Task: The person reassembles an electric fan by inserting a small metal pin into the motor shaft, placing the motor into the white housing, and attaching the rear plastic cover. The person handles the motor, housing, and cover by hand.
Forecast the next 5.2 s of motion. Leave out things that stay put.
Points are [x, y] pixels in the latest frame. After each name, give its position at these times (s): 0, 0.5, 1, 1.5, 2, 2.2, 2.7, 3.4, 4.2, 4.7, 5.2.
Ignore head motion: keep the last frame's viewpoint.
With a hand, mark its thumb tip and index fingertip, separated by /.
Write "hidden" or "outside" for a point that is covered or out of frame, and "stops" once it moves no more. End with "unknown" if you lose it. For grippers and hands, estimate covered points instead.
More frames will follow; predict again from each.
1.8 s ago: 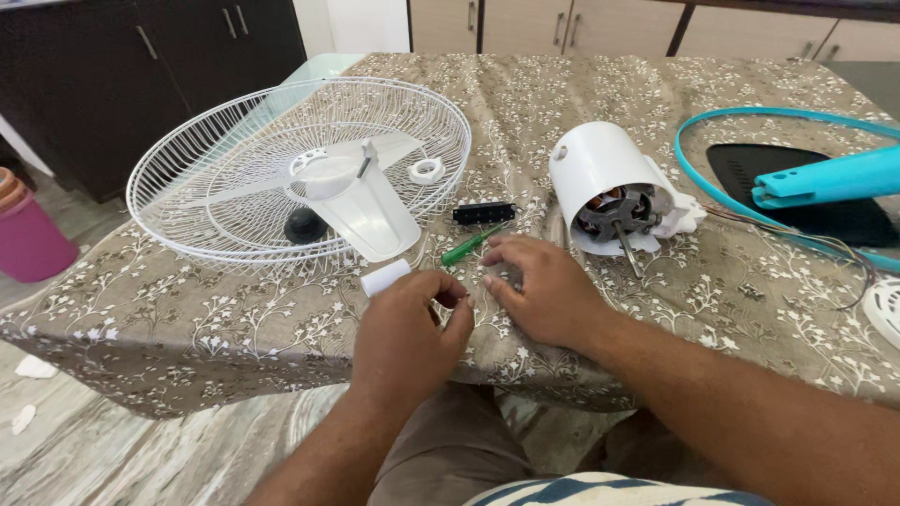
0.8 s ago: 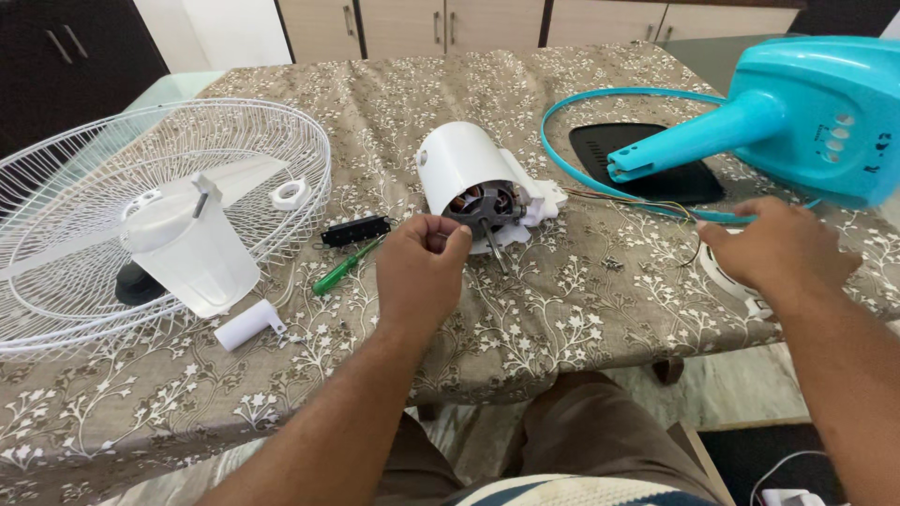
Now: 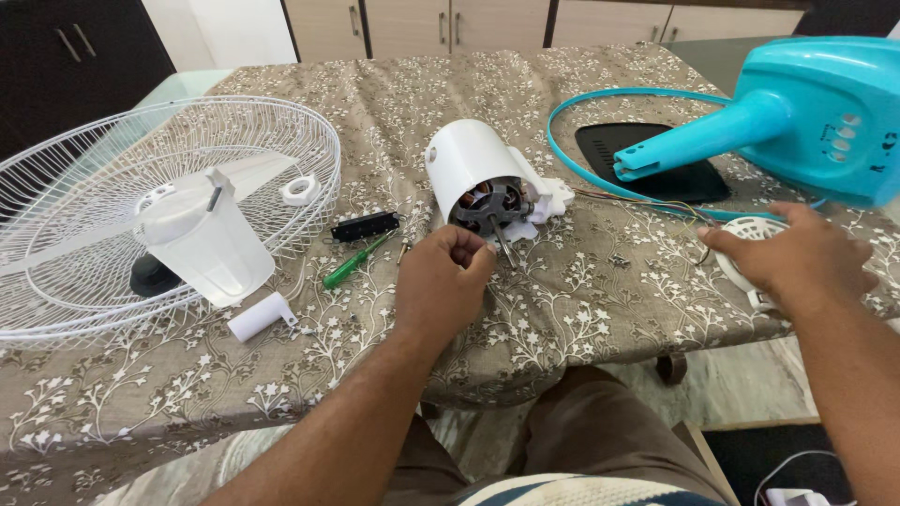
white perforated round motor cover: [751, 250] [789, 266] [685, 219] [500, 266] [506, 328] [484, 275] [501, 300] [514, 254] [503, 264] [507, 256] [514, 225]
left hand: [490, 251]/[481, 256] [486, 252]/[480, 258] [485, 254]/[464, 219] [480, 268]/[485, 260] [475, 238]/[490, 245] [474, 252]/[479, 260] [487, 283]/[499, 267] [436, 212]/[436, 185] [481, 230]/[445, 186] [517, 267]/[446, 176] [507, 270]/[452, 184]
right hand: [702, 239]/[778, 215] [780, 196]/[819, 227] [727, 161]/[707, 177] [560, 237]/[535, 234] [546, 264]/[520, 269] [547, 263]/[518, 242] [558, 257]/[534, 246] [550, 250]/[545, 236] [538, 257]/[541, 248] [541, 247]/[540, 232] [543, 219]/[553, 203]

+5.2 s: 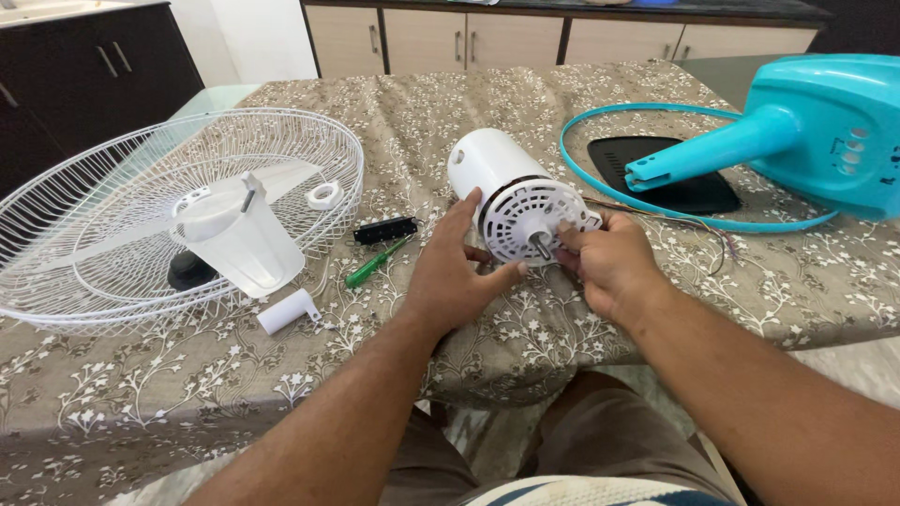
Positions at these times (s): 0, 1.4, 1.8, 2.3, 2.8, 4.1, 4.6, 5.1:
white perforated round motor cover: [534, 222] [503, 223] [503, 197] [510, 194] [523, 215] [537, 223] [521, 190] [518, 186]
fan motor in white housing: [496, 171] [479, 165] [470, 154] [473, 154] [483, 175] [509, 168] [502, 152] [499, 152]
left hand: [524, 272]/[471, 190] [496, 209]/[481, 174] [481, 177]/[453, 144] [492, 180]/[454, 166] [507, 213]/[458, 187] [497, 188]/[491, 160] [479, 149]/[478, 138] [474, 136]/[499, 140]
right hand: [558, 225]/[567, 210] [533, 221]/[529, 211] [544, 199]/[549, 165] [555, 173]/[559, 143] [548, 196]/[547, 177] [559, 201]/[556, 158] [544, 179]/[557, 141] [559, 157]/[552, 146]

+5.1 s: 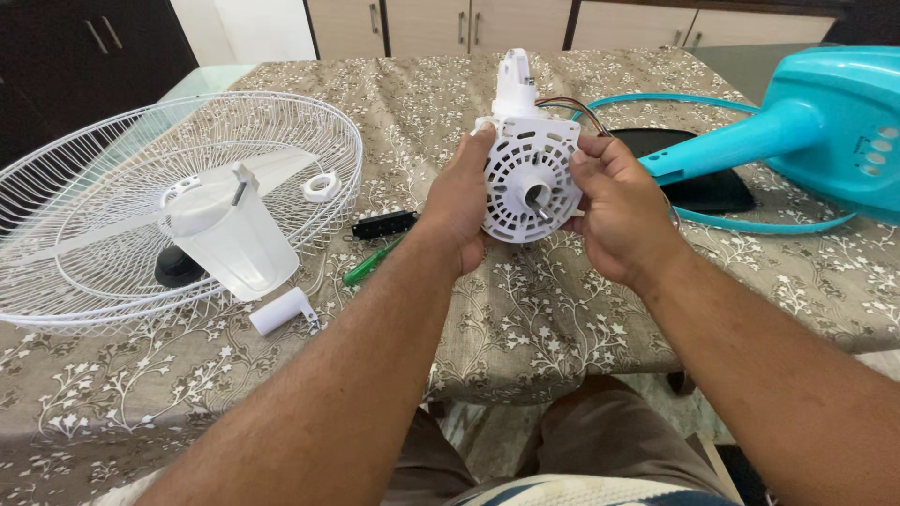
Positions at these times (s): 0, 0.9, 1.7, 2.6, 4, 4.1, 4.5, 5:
white perforated round motor cover: [530, 183] [527, 183] [528, 214] [511, 209] [527, 134] [534, 112] [537, 126] [535, 123]
fan motor in white housing: [515, 148] [504, 147] [507, 158] [502, 162] [518, 176] [525, 184] [523, 196] [528, 193]
left hand: [486, 128]/[511, 132] [495, 153]/[470, 143] [507, 167]/[465, 160] [474, 164]/[466, 147] [470, 116]/[498, 136] [475, 99]/[496, 126] [488, 117]/[474, 156] [479, 102]/[501, 88]
right hand: [576, 153]/[568, 140] [561, 155]/[557, 133] [549, 182]/[559, 132] [544, 185]/[553, 142] [570, 131]/[547, 115] [587, 110]/[561, 106] [586, 121]/[565, 136] [610, 114]/[562, 91]

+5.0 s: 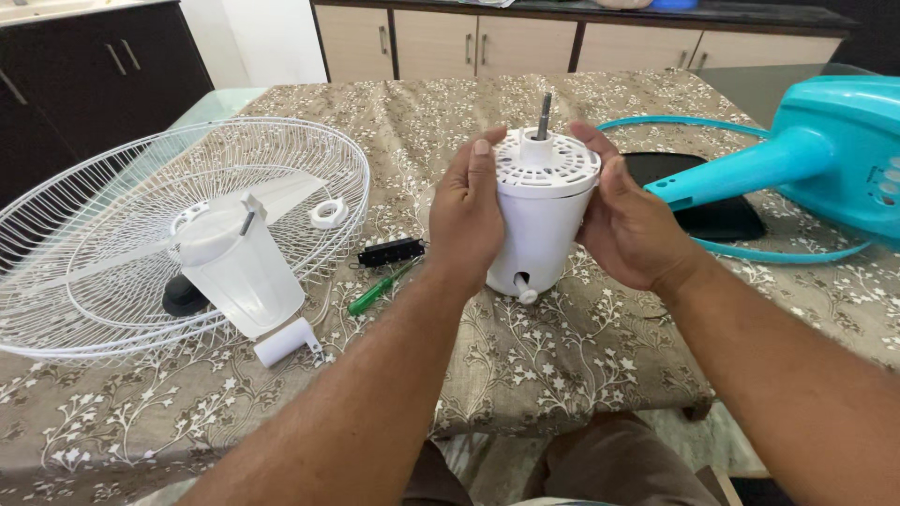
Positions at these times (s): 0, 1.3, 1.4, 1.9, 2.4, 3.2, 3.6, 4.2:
fan motor in white housing: [536, 229] [535, 234] stops
left hand: [486, 140]/[508, 125] [577, 193]/[472, 110] [573, 193]/[476, 115] [572, 200]/[491, 143] [569, 207]/[495, 147] [573, 220]/[491, 143] [558, 218]/[466, 130] [501, 172]/[494, 149]
right hand: [619, 154]/[569, 128] [581, 179]/[575, 130] [576, 182]/[556, 139] [602, 169]/[567, 138] [593, 156]/[561, 140] [590, 161]/[567, 145] [550, 191]/[574, 139] [557, 191]/[549, 157]

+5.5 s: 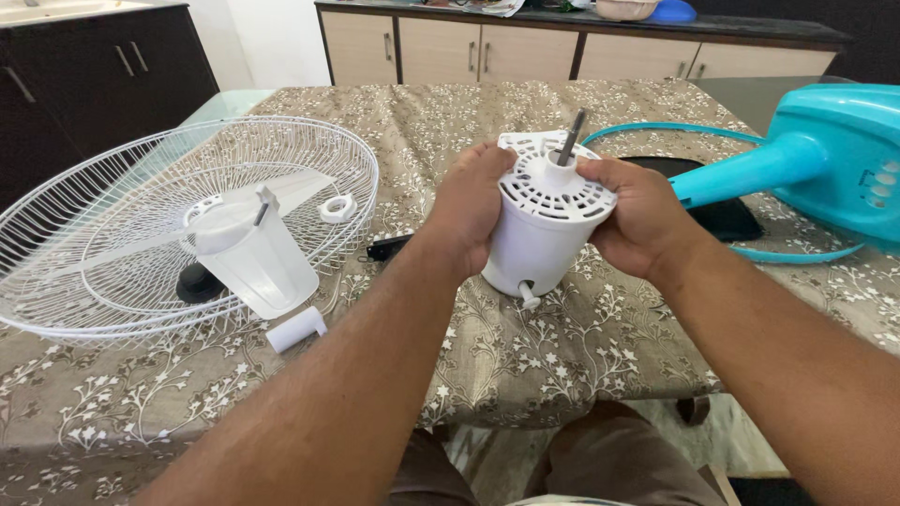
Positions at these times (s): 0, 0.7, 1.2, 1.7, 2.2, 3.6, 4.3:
white perforated round motor cover: [555, 179] [564, 214] [569, 221] [575, 228] [593, 221] [593, 228] [593, 228]
fan motor in white housing: [537, 243] [526, 268] [526, 274] [529, 282] [543, 276] stops
left hand: [510, 153]/[522, 147] [527, 167]/[534, 168] [534, 162]/[543, 165] [538, 178]/[540, 172] [556, 193]/[545, 144] [563, 198]/[562, 178] [557, 184]/[559, 187]
right hand: [581, 159]/[551, 161] [576, 164]/[550, 173] [577, 171]/[563, 166] [580, 166]/[567, 172] [591, 145]/[574, 153] [563, 162]/[562, 172] [559, 155]/[558, 168]

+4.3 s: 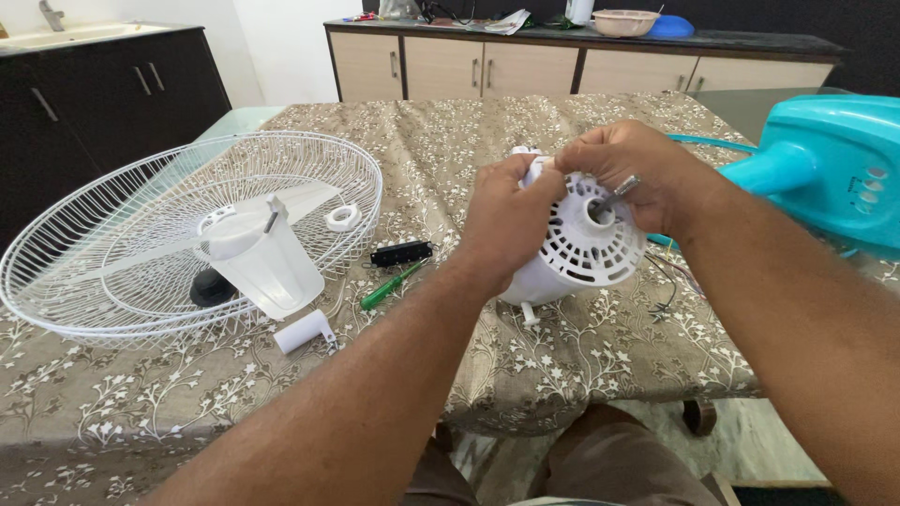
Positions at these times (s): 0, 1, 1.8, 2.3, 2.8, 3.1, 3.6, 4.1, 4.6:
white perforated round motor cover: [589, 226] [550, 213] [513, 248] [576, 214] [610, 233] [604, 234] [603, 241] [583, 225] [539, 175]
fan motor in white housing: [536, 275] [517, 267] [511, 282] [530, 270] [547, 268] [537, 267] [537, 272] [523, 261] [531, 238]
left hand: [554, 184]/[557, 187] [512, 159]/[523, 173] [512, 169]/[504, 198] [552, 209]/[531, 157] [582, 190]/[583, 179] [552, 135]/[582, 172] [546, 144]/[557, 163] [536, 177]/[547, 154] [498, 180]/[516, 166]
right hand: [556, 157]/[556, 170] [560, 167]/[542, 167] [511, 190]/[505, 166] [591, 171]/[558, 160] [591, 166]/[588, 179] [581, 168]/[585, 177] [574, 174]/[585, 185] [599, 144]/[593, 136] [572, 172]/[539, 167]

